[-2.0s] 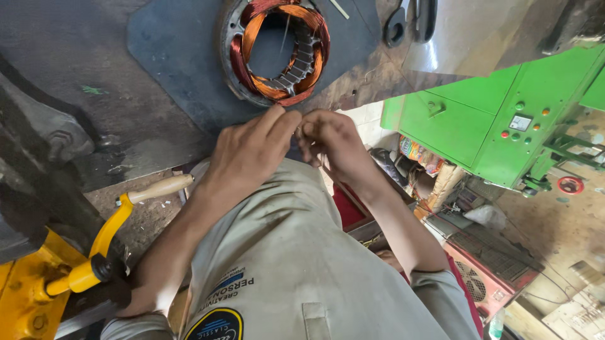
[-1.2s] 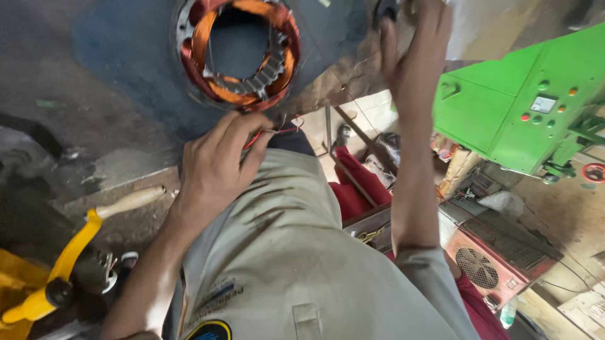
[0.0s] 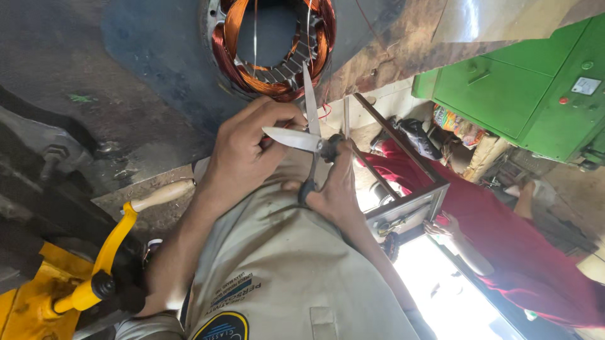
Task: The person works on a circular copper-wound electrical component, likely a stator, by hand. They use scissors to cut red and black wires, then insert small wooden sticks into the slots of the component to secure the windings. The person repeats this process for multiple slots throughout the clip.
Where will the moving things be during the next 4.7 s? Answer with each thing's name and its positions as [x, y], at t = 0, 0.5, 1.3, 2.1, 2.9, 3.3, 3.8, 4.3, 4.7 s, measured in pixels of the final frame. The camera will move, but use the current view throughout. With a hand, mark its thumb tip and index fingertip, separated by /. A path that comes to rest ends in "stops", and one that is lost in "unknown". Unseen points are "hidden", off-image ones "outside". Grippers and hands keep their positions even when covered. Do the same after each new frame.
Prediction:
black-handled scissors: [320, 146] [413, 88] [469, 3] stops
red wire: [326, 111] [319, 118] [366, 124] [311, 175] [421, 116] [425, 96] [435, 65] [428, 60] [432, 68]
cream sleeve tube: hidden hidden [392, 142] [355, 182] [372, 154] [382, 136] [367, 118] [351, 116] [355, 124]
left hand: [290, 137]/[295, 119] [303, 141]/[296, 105] [322, 134]/[332, 117] [334, 179]/[338, 165] [312, 144]/[320, 117] [310, 136]/[321, 112] [314, 129]/[322, 113] [313, 124]/[321, 105] [326, 123]/[324, 108]
right hand: [286, 187]/[335, 142] [365, 122]/[418, 95] [330, 162]/[324, 144] [364, 181]/[360, 166] [338, 153]/[338, 140] [368, 136]/[374, 126] [353, 123]/[363, 113] [343, 122]/[349, 110] [342, 122]/[353, 107]

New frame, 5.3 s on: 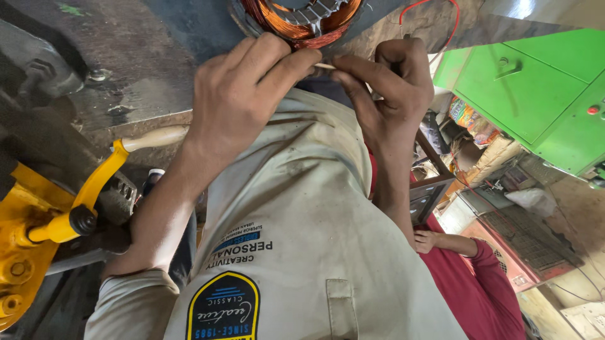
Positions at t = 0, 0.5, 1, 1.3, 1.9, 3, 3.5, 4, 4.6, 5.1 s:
red wire: [454, 28] [468, 54] [432, 93] [381, 131] [422, 93] [435, 85] [429, 85] [412, 83] [411, 87] [415, 89]
cream sleeve tube: [325, 66] [332, 70] [274, 79] stops
cream sleeve tube: hidden hidden [413, 71] [468, 17] [459, 29] [481, 51] [460, 50] [452, 52] [431, 44] [443, 39]
left hand: [303, 75]/[310, 54] [294, 74]/[311, 56] [386, 135]/[397, 104] [346, 160]/[347, 154] [443, 49]/[476, 21] [452, 47]/[453, 38] [457, 51]/[449, 45] [441, 58]/[444, 39] [415, 55]/[414, 40] [401, 60]/[415, 40]
right hand: [330, 79]/[344, 54] [451, 69]/[449, 55] [433, 87]/[425, 74] [460, 48]/[446, 28] [470, 37]/[455, 35] [454, 58]/[475, 35] [452, 53]/[455, 38] [445, 58]/[463, 41] [432, 53]/[444, 30] [437, 47]/[447, 32]

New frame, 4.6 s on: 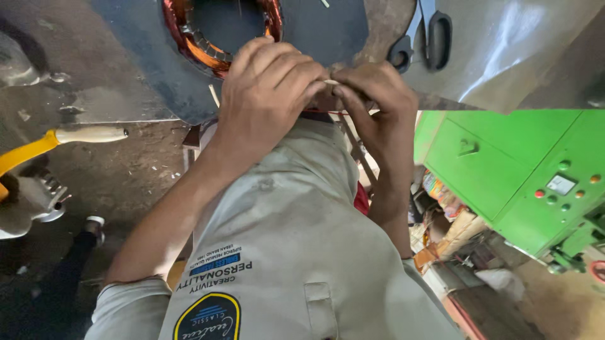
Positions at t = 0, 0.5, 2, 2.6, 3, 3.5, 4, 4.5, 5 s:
red wire: [321, 112] [331, 113] [250, 130] [253, 142] [269, 147] [265, 144] [267, 146] [265, 146] [290, 68]
cream sleeve tube: [214, 95] [214, 95] [209, 84] [197, 84] [206, 93] [199, 91] [198, 92] [197, 91] [203, 99]
cream sleeve tube: [332, 82] [342, 87] [193, 86] [173, 88] [188, 96] [183, 88] [185, 94] [186, 91] [195, 98]
left hand: [319, 88]/[315, 74] [309, 90]/[314, 74] [216, 89]/[200, 71] [190, 91]/[175, 78] [196, 101]/[192, 89] [191, 99]/[189, 92] [198, 99]/[193, 77] [188, 97]/[189, 88] [189, 101]/[182, 90]
right hand: [339, 92]/[342, 74] [345, 89]/[349, 78] [230, 94]/[221, 74] [224, 91]/[208, 78] [233, 96]/[218, 84] [227, 107]/[215, 83] [227, 94]/[215, 85] [233, 94]/[224, 73] [308, 75]/[307, 50]

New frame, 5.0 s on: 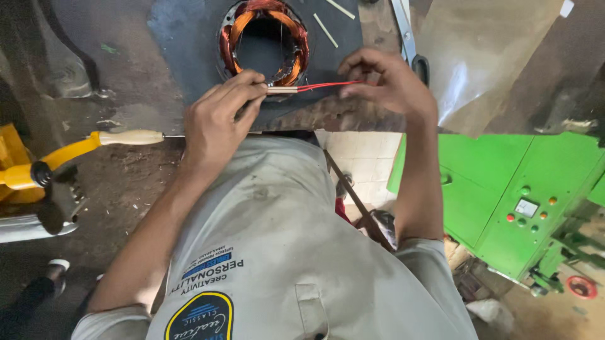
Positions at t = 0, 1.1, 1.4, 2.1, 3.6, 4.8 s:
black-handled scissors: [408, 42] [408, 42] [408, 42] hidden [408, 70] [431, 40]
red wire: [331, 84] [361, 55] [380, 76] stops
cream sleeve tube: [282, 92] [266, 90] [305, 91] stops
cream sleeve tube: [282, 88] [267, 88] [306, 86] stops
left hand: [259, 100]/[259, 88] [258, 104]/[254, 78] [336, 277]/[366, 235] [354, 217]/[400, 190] outside outside
right hand: [345, 89]/[347, 70] [299, 100]/[293, 85] outside outside [407, 107]/[419, 87] [430, 64]/[456, 39]

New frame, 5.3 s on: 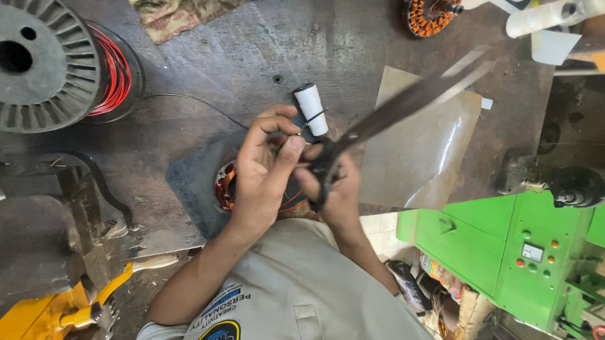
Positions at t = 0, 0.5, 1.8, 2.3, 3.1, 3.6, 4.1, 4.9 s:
black-handled scissors: [354, 137] [360, 133] [341, 145] [333, 151] [343, 142] [361, 47] [328, 53] [328, 53]
black wire: [241, 123] [242, 130] [278, 91] [294, 126] [328, 114] [260, 112] [276, 132] [250, 144]
left hand: [299, 144]/[296, 132] [296, 156]/[297, 145] [296, 97]/[291, 80] [312, 130]/[309, 118] [307, 129]/[299, 120] [270, 117]/[264, 106] [293, 138]/[283, 126] [230, 140]/[224, 130]
right hand: [302, 174]/[314, 154] [302, 150]/[317, 138] [321, 174]/[335, 154] [308, 176]/[325, 159] [327, 156]/[345, 148] [360, 90]/[378, 55] [307, 132]/[310, 115] [302, 159]/[303, 146]

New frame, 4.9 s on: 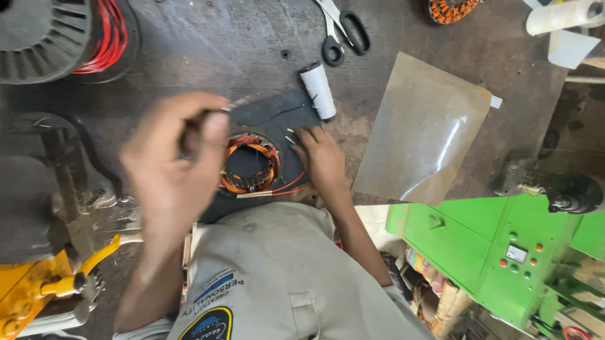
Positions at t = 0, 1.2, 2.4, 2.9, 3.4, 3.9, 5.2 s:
black wire: [241, 123] [286, 164] [286, 166] [268, 161] [271, 159] [273, 156] [346, 129]
pair of cream sleeve sticks: [291, 136] [345, 177] [345, 175] [348, 155] [342, 150] [334, 149] [323, 139]
left hand: [219, 117]/[213, 105] [296, 172]/[288, 158] [295, 168]/[291, 159] [290, 163]/[281, 151] [290, 157]/[280, 148] [287, 156]/[279, 146] [292, 157]/[285, 113]
right hand: [295, 144]/[297, 130] [320, 178]/[323, 153] [308, 165]/[316, 156] [346, 159]/[342, 135] [338, 152]/[334, 135] [329, 152]/[329, 137] [307, 146]/[307, 136]

